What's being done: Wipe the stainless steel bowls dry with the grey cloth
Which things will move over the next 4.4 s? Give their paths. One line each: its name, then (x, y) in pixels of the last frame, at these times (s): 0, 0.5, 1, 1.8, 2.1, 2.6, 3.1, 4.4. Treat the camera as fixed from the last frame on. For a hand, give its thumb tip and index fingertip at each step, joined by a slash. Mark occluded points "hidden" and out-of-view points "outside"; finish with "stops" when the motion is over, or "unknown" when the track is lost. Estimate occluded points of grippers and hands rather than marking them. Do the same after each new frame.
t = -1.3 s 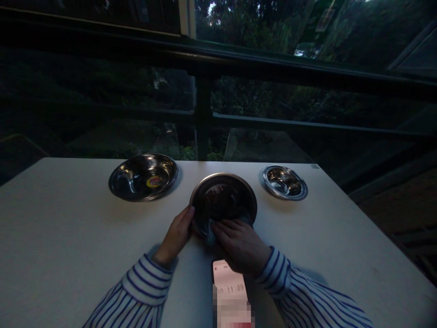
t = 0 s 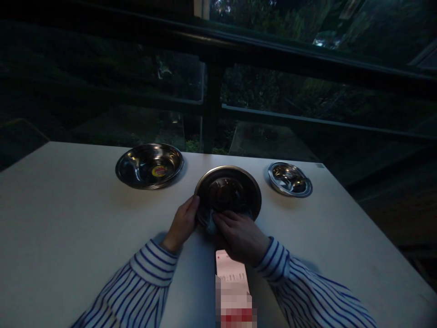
grey cloth: (210, 222) (210, 222) (208, 221) (199, 212) (209, 221) (207, 220) stops
left hand: (200, 197)/(207, 201) (198, 195)/(206, 200) (196, 195)/(203, 199) (196, 194)/(203, 199) (196, 194)/(203, 199) (193, 192)/(199, 200) (191, 192)/(196, 202) (196, 194)/(205, 188)
right hand: (218, 236)/(209, 216) (217, 235)/(209, 215) (216, 235)/(208, 214) (204, 224)/(200, 205) (213, 232)/(207, 213) (211, 233)/(206, 216) (211, 233)/(206, 215) (210, 232)/(205, 212)

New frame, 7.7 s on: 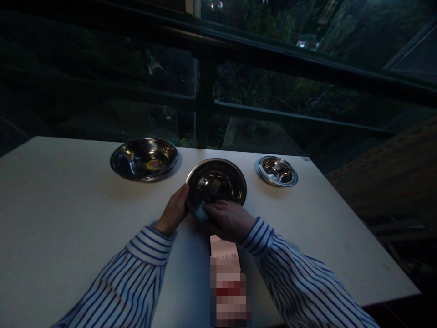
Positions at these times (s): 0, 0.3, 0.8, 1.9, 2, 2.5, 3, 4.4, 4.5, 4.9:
grey cloth: (201, 212) (193, 206) (194, 208) (199, 211) stops
right hand: (205, 225)/(200, 209) (197, 220)/(194, 202) (196, 220)/(194, 203) (203, 225)/(198, 209) stops

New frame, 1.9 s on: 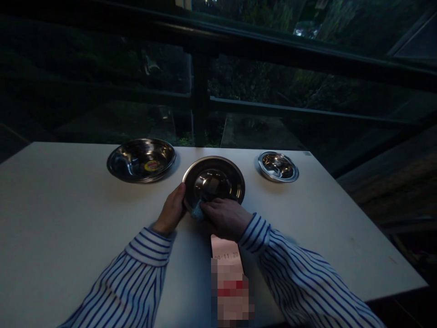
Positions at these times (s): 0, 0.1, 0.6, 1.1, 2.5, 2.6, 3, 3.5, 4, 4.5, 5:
right hand: (202, 224)/(198, 209) (203, 225)/(198, 210) (205, 225)/(200, 212) (204, 223)/(201, 211) (203, 224)/(198, 209) (205, 225)/(200, 211) (205, 226)/(199, 210) (200, 225)/(195, 207) (197, 218)/(192, 201) (208, 226)/(200, 208) (203, 226)/(199, 211)

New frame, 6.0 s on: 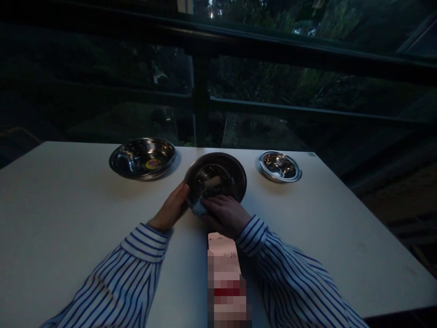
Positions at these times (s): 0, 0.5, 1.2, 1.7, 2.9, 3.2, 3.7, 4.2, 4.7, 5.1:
grey cloth: (199, 208) (202, 213) (189, 207) (194, 214) (202, 215) (193, 212) (195, 214) (199, 215) (203, 217) (203, 217)
left hand: (189, 186)/(200, 177) (189, 181)/(200, 178) (183, 179)/(197, 177) (179, 178)/(198, 180) stops
right hand: (204, 218)/(199, 202) (207, 223)/(200, 208) (192, 218)/(190, 200) (201, 223)/(195, 210) (208, 222)/(204, 215) (202, 221)/(195, 207) (204, 223)/(197, 210) (207, 224)/(204, 216) (209, 225)/(209, 219) (207, 226)/(209, 218)

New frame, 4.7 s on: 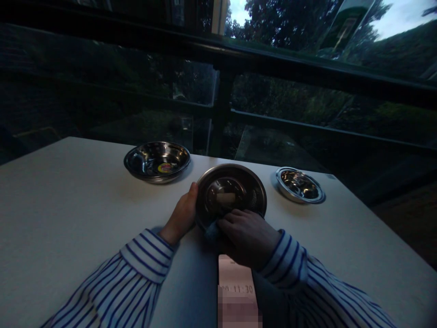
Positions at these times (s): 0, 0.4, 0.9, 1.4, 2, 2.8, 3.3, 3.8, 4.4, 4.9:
grey cloth: (212, 231) (212, 231) (212, 231) (206, 227) (206, 226) (205, 226) (211, 229) (212, 229) (207, 226) (211, 228)
right hand: (219, 242)/(219, 235) (217, 243)/(218, 234) (218, 242)/(218, 233) (213, 240)/(210, 225) (213, 240)/(210, 225) (212, 238)/(210, 225) (216, 241)/(221, 235) (217, 241)/(220, 233) (214, 239)/(211, 224) (217, 241)/(219, 232)

